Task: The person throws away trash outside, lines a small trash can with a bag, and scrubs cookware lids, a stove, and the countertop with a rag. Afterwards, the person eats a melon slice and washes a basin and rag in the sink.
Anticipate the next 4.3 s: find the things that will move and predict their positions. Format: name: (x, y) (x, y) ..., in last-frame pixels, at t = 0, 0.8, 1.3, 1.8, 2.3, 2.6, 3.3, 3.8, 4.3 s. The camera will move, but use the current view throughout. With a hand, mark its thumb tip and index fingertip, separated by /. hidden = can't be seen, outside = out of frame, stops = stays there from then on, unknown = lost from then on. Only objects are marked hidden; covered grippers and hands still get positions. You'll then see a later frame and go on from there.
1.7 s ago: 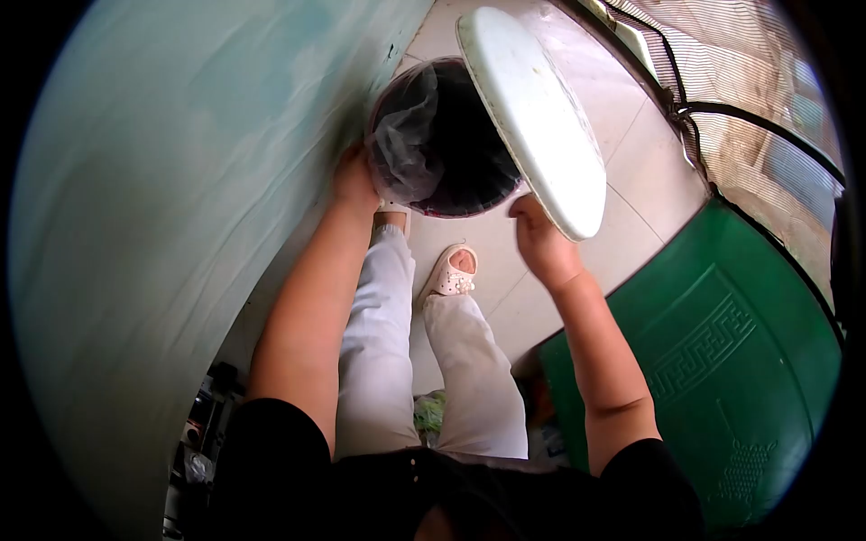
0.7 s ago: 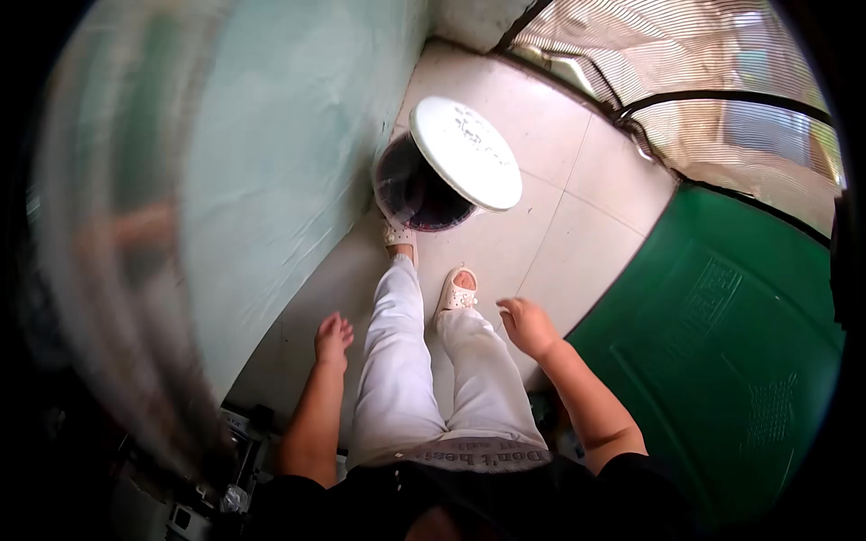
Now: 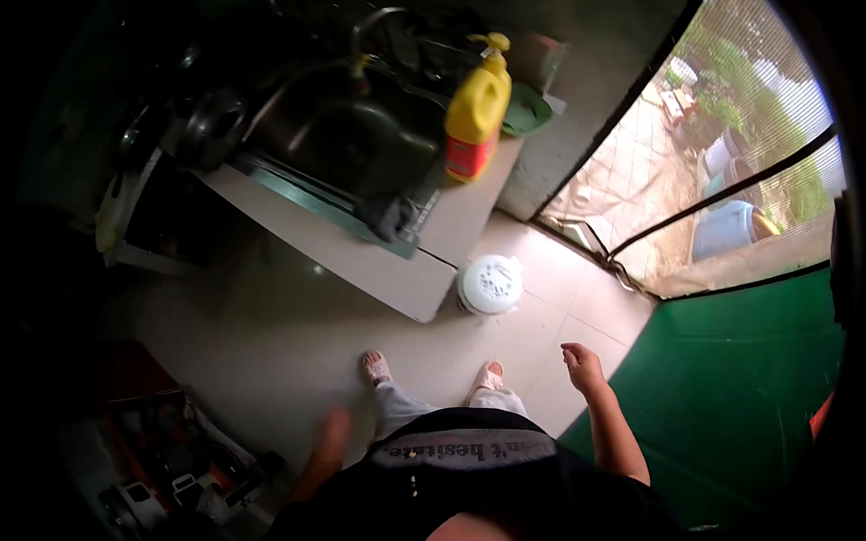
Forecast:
large steel basin: (211, 128) (211, 128) (211, 128) (218, 127) (249, 145) (277, 136) (292, 92) (344, 139) (356, 147)
gray rag: hidden (225, 122) (225, 122) (225, 122) (225, 122) (293, 143) (370, 151) (372, 129) (369, 117)
chrome faucet handle: hidden hidden (443, 66) (422, 58) stops
left hand: (336, 405)/(340, 405) (237, 314)/(244, 315) (180, 191)/(193, 194) (198, 169)/(198, 166) (208, 186)/(213, 181) (225, 165)/(233, 160) (231, 91)/(244, 60) (287, 135)/(294, 126) (358, 121)/(360, 110)
right hand: (564, 351)/(561, 350) (412, 145)/(407, 145) (467, 63)/(457, 56) (393, 92)/(386, 87) (317, 106)/(326, 100) (279, 133)/(283, 108) (361, 137)/(374, 132) (375, 113)/(384, 110) (362, 109)/(374, 110)

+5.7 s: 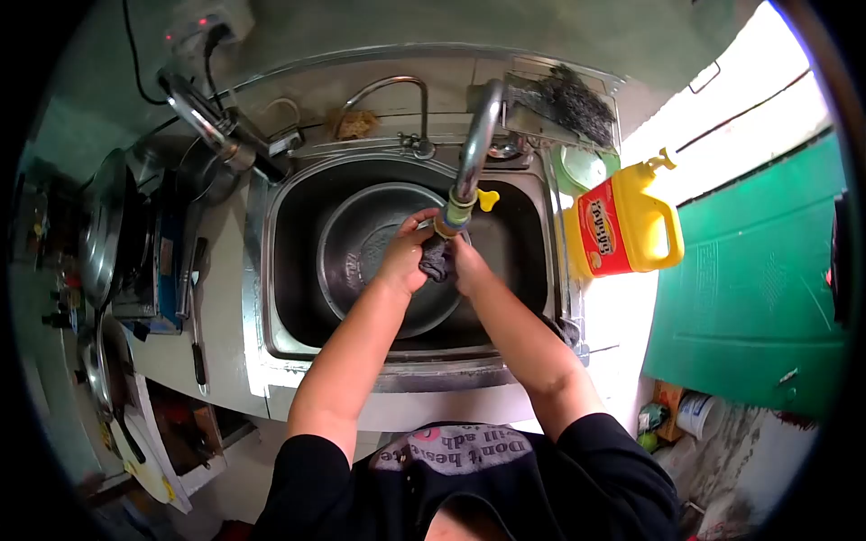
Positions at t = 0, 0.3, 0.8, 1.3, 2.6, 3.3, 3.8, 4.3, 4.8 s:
gray rag: (437, 257) (433, 246) (449, 244) (409, 261) (381, 328) (332, 356) (272, 417) (144, 378) (79, 244)
left hand: (434, 225)/(434, 210) (410, 230)/(411, 230) (460, 221)/(439, 205) (424, 259)/(423, 255) (388, 309)/(387, 302) (358, 372)/(326, 349) (217, 458)/(212, 446) (73, 343)/(73, 335) (76, 231)/(73, 217)
right hand: (449, 227)/(434, 232) (437, 217)/(432, 216) (456, 208)/(444, 202) (519, 182)/(536, 153) (390, 329)/(392, 323) (358, 360)/(359, 330) (292, 393)/(277, 381) (149, 366)/(145, 353) (68, 249)/(73, 232)

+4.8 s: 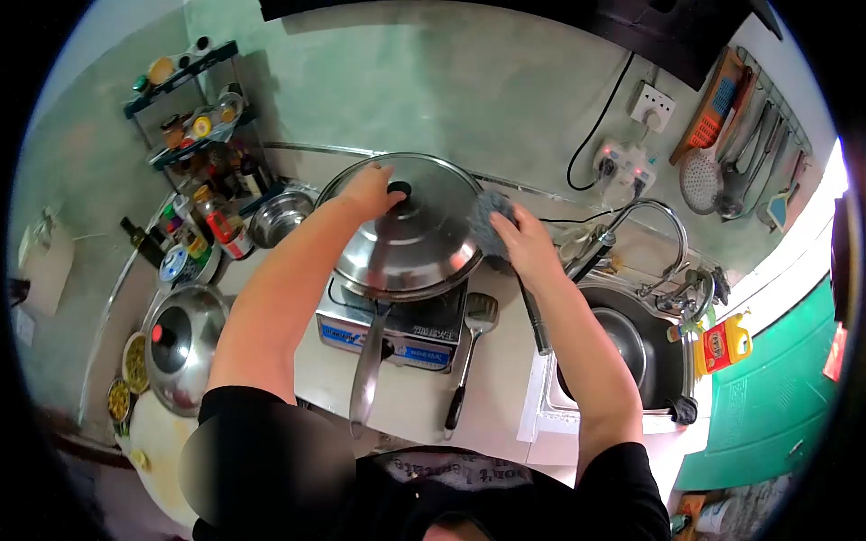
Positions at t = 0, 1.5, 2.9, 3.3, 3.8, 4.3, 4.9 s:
gray rag: (491, 223) (397, 279) (391, 180) (326, 268) (429, 181) (339, 263) (423, 267)
left hand: (396, 192)/(389, 172) (403, 204)/(399, 187) (413, 236)/(398, 199) (429, 231)/(433, 213) (370, 211)/(388, 195) (369, 210)/(390, 203) (375, 211)/(398, 199)
right hand: (493, 218)/(490, 206) (411, 291)/(417, 279) (390, 183)/(385, 175) (326, 246)/(318, 256) (442, 182)/(429, 178) (348, 285)/(335, 266) (441, 298)/(429, 290)

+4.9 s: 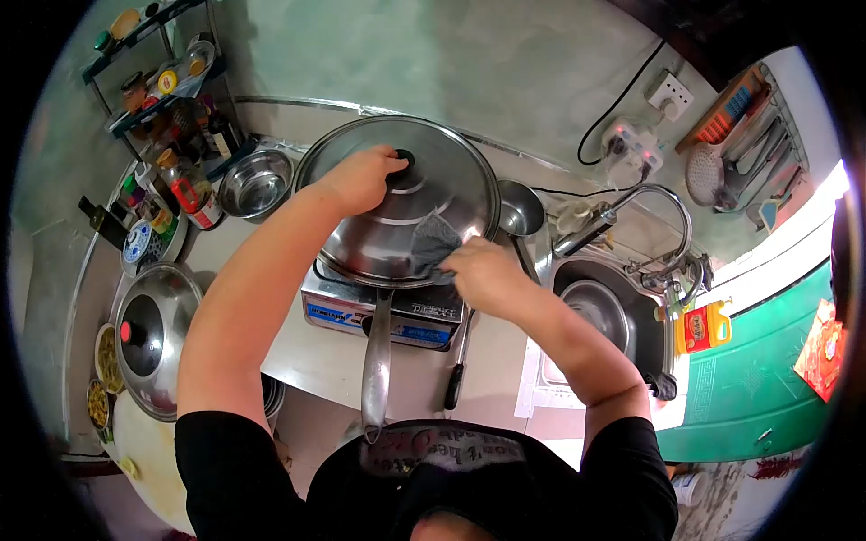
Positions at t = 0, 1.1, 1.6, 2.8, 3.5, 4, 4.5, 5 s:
gray rag: (434, 243) (353, 249) (352, 242) (508, 183) (422, 182) (430, 184) (353, 201) (254, 262)
left hand: (376, 176)/(403, 162) (375, 177)/(403, 165) (377, 177)/(404, 163) (372, 173)/(404, 161) (371, 178)/(404, 162) (374, 185)/(402, 162) (337, 194)/(345, 175) (238, 263)/(254, 247)
right hand: (455, 280)/(441, 270) (363, 283)/(351, 266) (361, 294)/(360, 279) (527, 147)/(523, 139) (436, 193)/(424, 178) (422, 220)/(409, 202) (378, 154)/(328, 57) unknown

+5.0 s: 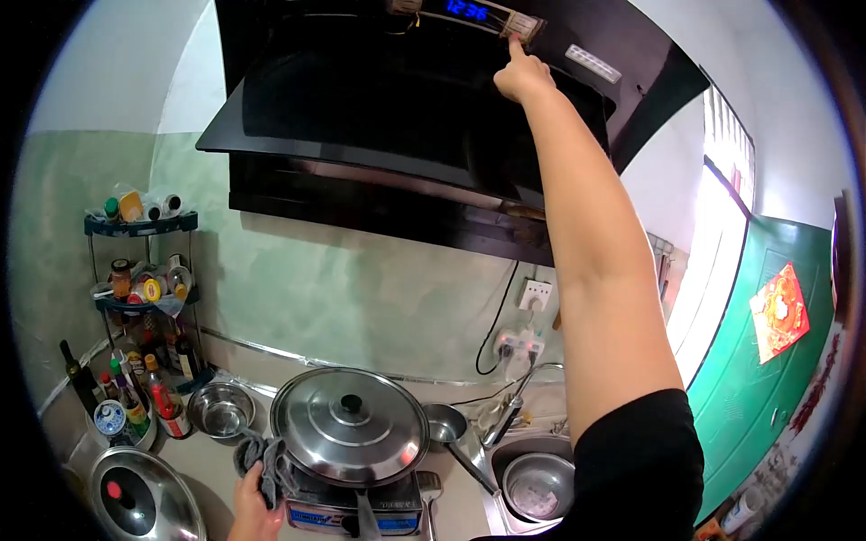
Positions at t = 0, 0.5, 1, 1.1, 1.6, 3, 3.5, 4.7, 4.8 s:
gray rag: (265, 464) (237, 496) (217, 510) (208, 508) (243, 519) outside outside (451, 496) (444, 477)
metal spatula with black handle: (429, 504) (429, 504) (429, 504) (429, 504) (429, 504) (475, 515) (459, 437) (471, 447) (471, 447)
left hand: (254, 463)/(263, 454) (225, 493)/(235, 491) (194, 507)/(206, 497) (181, 505)/(195, 495) (252, 533)/(245, 525) outside outside outside/(412, 533) outside
right hand: (509, 74)/(518, 37) (516, 70)/(514, 35) (497, 68)/(498, 41) (475, 122)/(472, 90) (467, 523)/(461, 520) outside/(497, 536) (470, 450)/(469, 436) (454, 500)/(452, 485) (442, 484)/(440, 467)

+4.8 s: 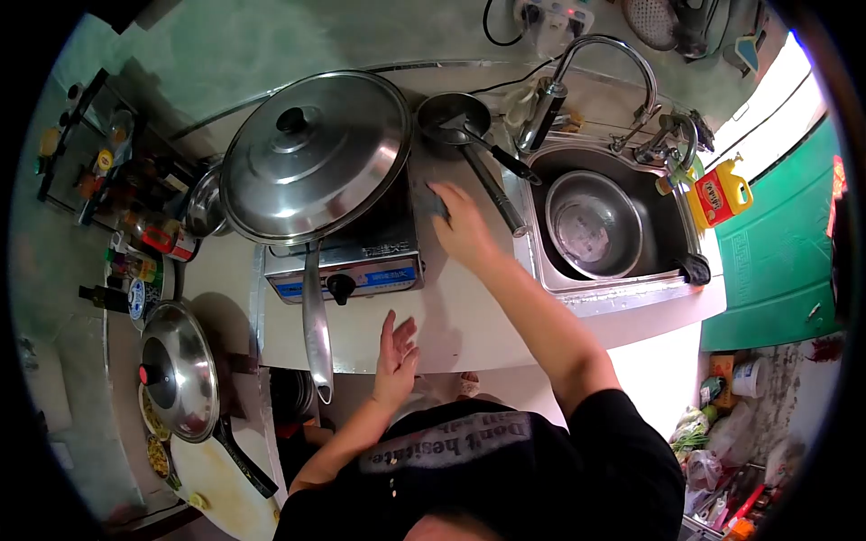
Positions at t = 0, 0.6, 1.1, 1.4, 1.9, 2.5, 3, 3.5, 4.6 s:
gray rag: (440, 206) (398, 226) (397, 225) (371, 243) (291, 280) (264, 269) (278, 210) (270, 267) (372, 348)
left hand: (417, 354)/(393, 313) (396, 374)/(378, 342) (373, 394)/(355, 368) (345, 392)/(334, 366) (299, 360)/(302, 342) (280, 292)/(267, 271) (276, 218)/(269, 202) (274, 280)/(261, 263) (372, 352)/(378, 333)
right hand: (437, 217)/(433, 190) (409, 244)/(400, 217) (380, 252)/(383, 216) (346, 271)/(338, 238) (288, 309)/(280, 282) (431, 315)/(425, 285) (413, 320)/(424, 287) (421, 320)/(426, 285) (412, 328)/(424, 296)

